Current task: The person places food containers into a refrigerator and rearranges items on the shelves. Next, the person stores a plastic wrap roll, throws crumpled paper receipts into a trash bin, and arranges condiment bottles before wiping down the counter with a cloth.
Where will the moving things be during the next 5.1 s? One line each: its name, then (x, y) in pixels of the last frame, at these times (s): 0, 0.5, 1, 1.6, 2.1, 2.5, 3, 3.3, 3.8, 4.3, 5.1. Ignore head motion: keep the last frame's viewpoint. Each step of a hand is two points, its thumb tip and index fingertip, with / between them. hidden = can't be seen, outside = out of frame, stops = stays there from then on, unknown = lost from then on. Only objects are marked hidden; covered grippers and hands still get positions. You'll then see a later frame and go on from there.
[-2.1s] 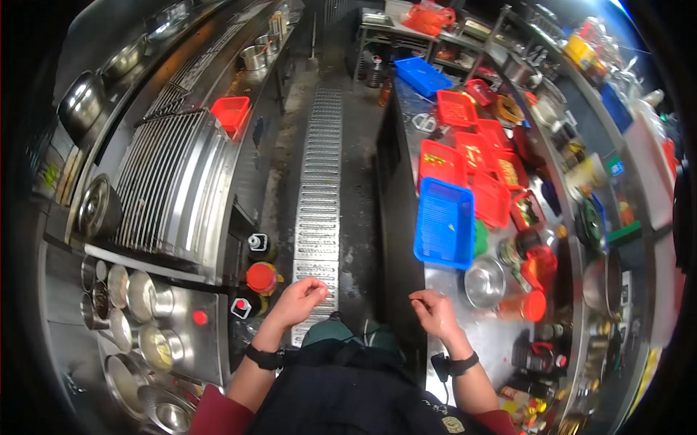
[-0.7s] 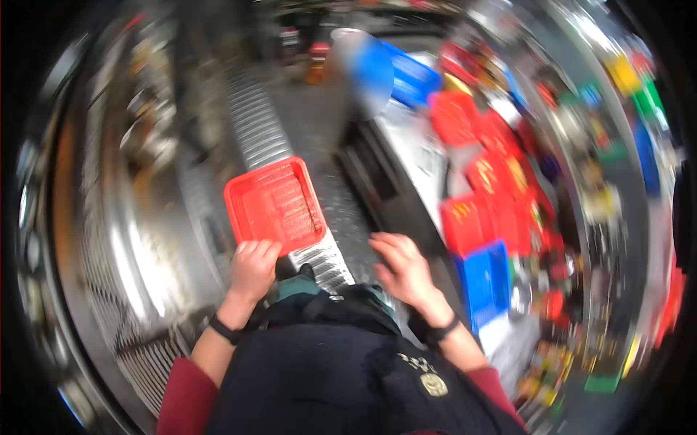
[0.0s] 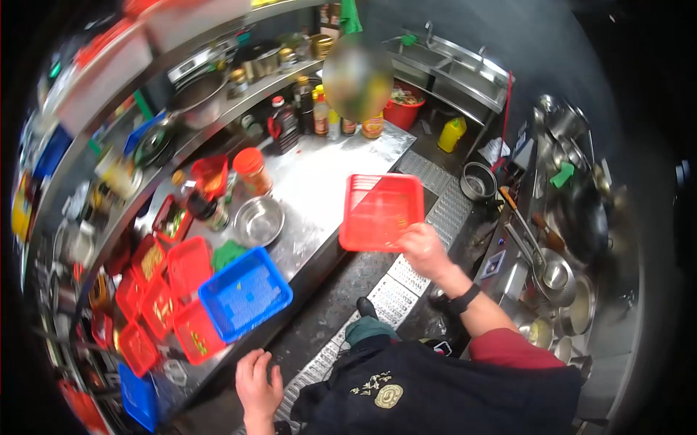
empty red plastic basket: (382, 212) (442, 129) (451, 81) (426, 39) (417, 32) (414, 55) (419, 55) (428, 83) (430, 224) (323, 368) (190, 433)
left hand: (275, 370)/(268, 358) (300, 248)/(297, 241) (361, 157)/(361, 154) (414, 111)/(407, 115) (418, 106)/(412, 110) (420, 90)/(412, 94) (422, 104)/(416, 111) (415, 148)/(408, 145) (451, 256)/(433, 273) (376, 377)/(358, 393) outside
right hand: (408, 249)/(400, 242) (452, 172)/(451, 165) (459, 108)/(461, 104) (436, 49)/(432, 49) (424, 48)/(420, 46) (423, 66)/(418, 68) (414, 54)/(411, 54) (425, 112)/(423, 112) (384, 203)/(375, 213) (187, 262)/(184, 265) (163, 273)/(159, 275)

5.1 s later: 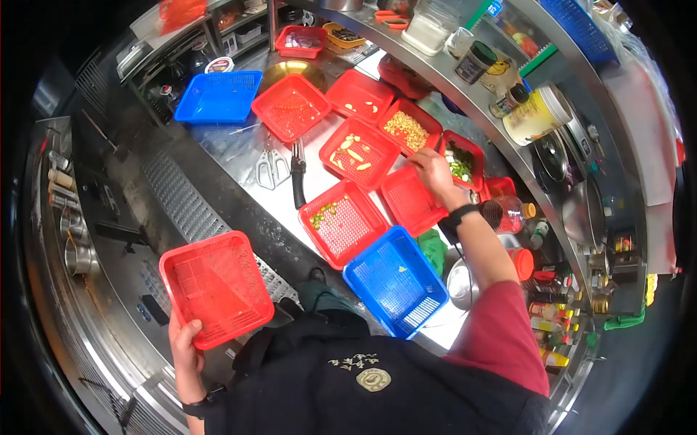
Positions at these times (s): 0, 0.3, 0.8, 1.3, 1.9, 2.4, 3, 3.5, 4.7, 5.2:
empty red plastic basket: (216, 288) (162, 236) (143, 186) (200, 137) hidden hidden hidden hidden hidden hidden
red basket with food scraps: (291, 108) (291, 108) (290, 105) (244, 113) (262, 147) (250, 147) hidden hidden hidden hidden
empty red mesh basket: (413, 198) (413, 198) (413, 198) (413, 198) (413, 198) (424, 199) (258, 155) (255, 158) (230, 149) (230, 159)
red basket of ginger slices: (358, 153) (358, 153) (358, 153) (358, 153) (358, 153) (358, 153) (358, 153) (358, 153) (373, 145) (410, 122)
left hand: (197, 324)/(190, 293) (145, 272)/(142, 250) (123, 211)/(125, 195) (189, 141)/(199, 137) (230, 155)/(244, 142) (223, 161)/(233, 144) (223, 138)/(240, 147) (226, 164)/(236, 151) (195, 159)/(208, 142) (197, 166)/(210, 150)
right hand: (414, 169)/(411, 164) (311, 233)/(295, 222) (278, 138)/(284, 132) (253, 155)/(249, 141) (267, 203)/(267, 183) (441, 223)/(452, 220) (308, 151)/(316, 145) (342, 156)/(346, 158) (399, 171)/(404, 174) (431, 152)/(435, 155)

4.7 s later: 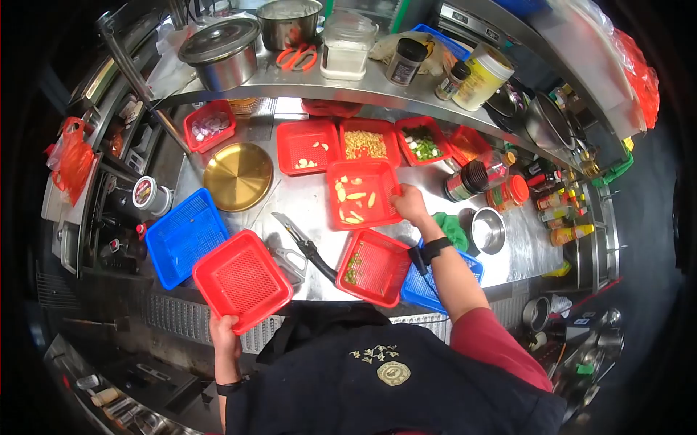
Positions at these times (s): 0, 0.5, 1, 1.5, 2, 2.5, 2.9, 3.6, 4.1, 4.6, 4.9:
empty red mesh basket: (243, 281) (252, 289) (256, 273) (260, 259) (271, 256) (263, 267) (264, 273) (265, 268) (266, 259) (264, 264) (267, 258)
red basket of ginger slices: (363, 194) (371, 146) (382, 172) (392, 165) (392, 165) (392, 165) hidden hidden hidden hidden hidden
red basket of chopped green chilies: (374, 268) (374, 268) (374, 268) (372, 270) (364, 206) (395, 167) (388, 170) (388, 170) hidden hidden hidden
red basket of garlic cloves: (308, 147) (308, 147) (308, 147) (308, 147) (308, 147) (308, 147) (308, 147) (336, 144) (385, 176) stops
red basket of chopped scallions: (423, 141) (423, 141) (423, 141) (423, 141) (423, 141) (423, 141) (423, 141) (423, 141) (423, 141) (421, 146) (410, 152)
left hand: (234, 320)/(226, 295) (244, 325)/(235, 301) (246, 309)/(240, 287) (250, 290)/(248, 273) (258, 290)/(253, 271) (254, 300)/(247, 281) (255, 308)/(248, 287) (246, 297)/(242, 274) (247, 288)/(245, 265) (252, 291)/(245, 270) (256, 284)/(252, 266)
right hand: (392, 195)/(395, 193) (399, 155)/(402, 153) (407, 185)/(413, 180) (387, 248)/(381, 240) (395, 207)/(398, 204) (419, 181)/(422, 180) (378, 170)/(381, 155) (346, 184)/(341, 179) (402, 187)/(400, 175) (435, 152)/(436, 155) (433, 165)/(431, 163)

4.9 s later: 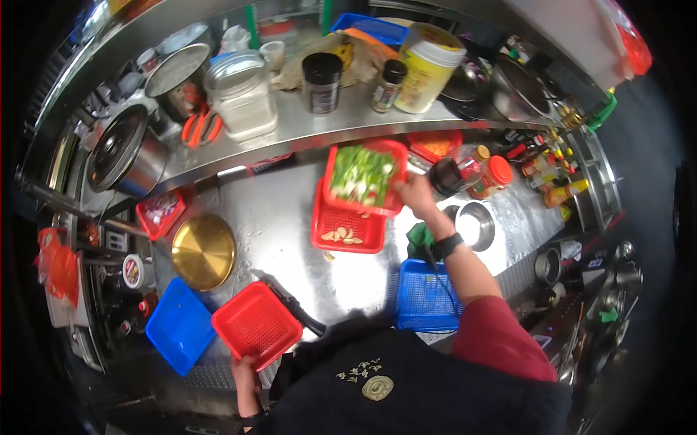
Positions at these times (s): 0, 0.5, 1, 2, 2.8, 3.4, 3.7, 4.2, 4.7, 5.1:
empty red mesh basket: (257, 325) (256, 325) (258, 318) (261, 316) (261, 321) (261, 321) (263, 317) (265, 318) (262, 298) (262, 298)
red basket of chopped scallions: (365, 177) (352, 214) (352, 214) (352, 214) (352, 214) (351, 213) (351, 213) (296, 195) (348, 191) (367, 206)
red basket of shredded carrots: (435, 146) (435, 146) (417, 143) (354, 213) (271, 225) stops
left hand: (253, 359)/(245, 340) (250, 359)/(243, 341) (250, 353)/(242, 336) (251, 350)/(247, 330) (257, 354)/(250, 334) (254, 355)/(247, 334) (254, 351)/(250, 332) (255, 347)/(249, 329) (222, 325)/(215, 314) (163, 237)/(159, 239)
right hand: (394, 184)/(392, 179) (395, 160)/(400, 153) (387, 151)/(389, 150) (380, 256)/(375, 245) (302, 265)/(296, 258) (387, 226)/(400, 214) (370, 235)/(370, 229) (319, 223)/(317, 217) (361, 223)/(360, 216) (379, 234)/(380, 229)

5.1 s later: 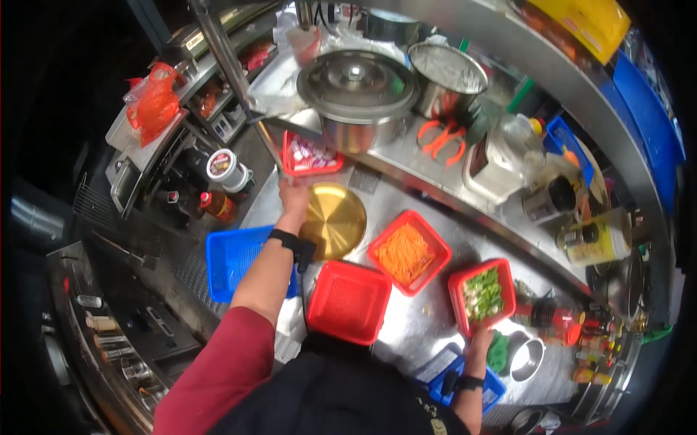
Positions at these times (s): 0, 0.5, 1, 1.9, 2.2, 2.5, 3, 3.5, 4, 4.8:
red basket of chopped scallions: (482, 295) (482, 296) (482, 293) (489, 291) (485, 286) (464, 266) stops
red basket of chopped red onion: (313, 153) (317, 165) (350, 186) (416, 241) (407, 255) (337, 283) (244, 307) (236, 304) (250, 295) (258, 328)
yellow basket of dark pickled greens: hidden hidden hidden hidden (360, 139) (360, 139) (360, 139) (353, 127) (357, 148) (252, 344)
left hand: (299, 179)/(291, 175) (299, 179)/(292, 184) (322, 200)/(316, 199) (389, 244)/(391, 246) (376, 270)/(377, 263) (300, 311)/(304, 300) (223, 336)/(226, 322) (218, 332)/(221, 318) (232, 325)/(233, 309) (247, 360)/(248, 342)
right hand: (475, 322)/(477, 318) (475, 322)/(475, 318) (477, 320)/(478, 316) (480, 322)/(473, 320) (478, 321)/(471, 318) (473, 318)/(465, 323) (461, 295)/(466, 292) (362, 152)/(366, 139) (377, 176)/(371, 171) (295, 404)/(285, 397)

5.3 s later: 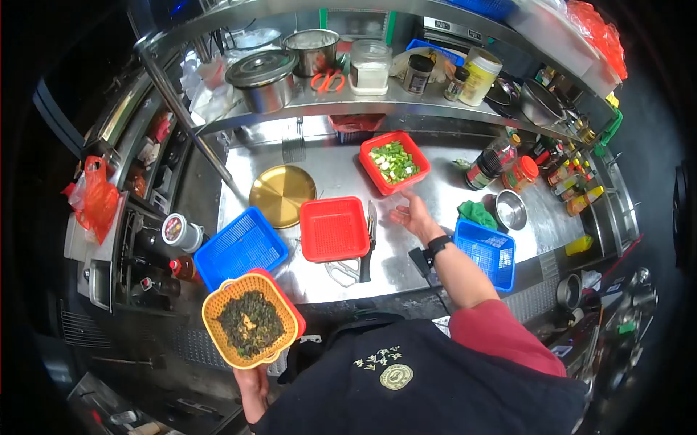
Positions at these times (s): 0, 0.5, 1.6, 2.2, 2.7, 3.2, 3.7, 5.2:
red basket of chopped scallions: (394, 162) (398, 159) (150, 292) (132, 195) (159, 123) (191, 72) (254, 40) outside
red basket of chopped red onion: (285, 307) (265, 321) (158, 328) (130, 245) (145, 169) (169, 115) (216, 71) (304, 22)
yellow basket of dark pickled greens: (249, 320) (240, 348) (142, 344) (111, 249) (129, 168) (155, 110) (207, 62) (297, 14)
left hand: (248, 347)/(243, 334) (250, 378)/(245, 368) (145, 365)/(149, 359) (105, 267)/(109, 265) (121, 181)/(125, 180) (147, 121)/(150, 121) (198, 67)/(201, 69) (290, 18)/(292, 19)
right hand: (400, 192)/(401, 197) (394, 192)/(398, 182) (172, 306)/(173, 301) (145, 212)/(148, 212) (166, 141)/(169, 140) (191, 90)/(195, 90) (249, 58)/(254, 59) outside

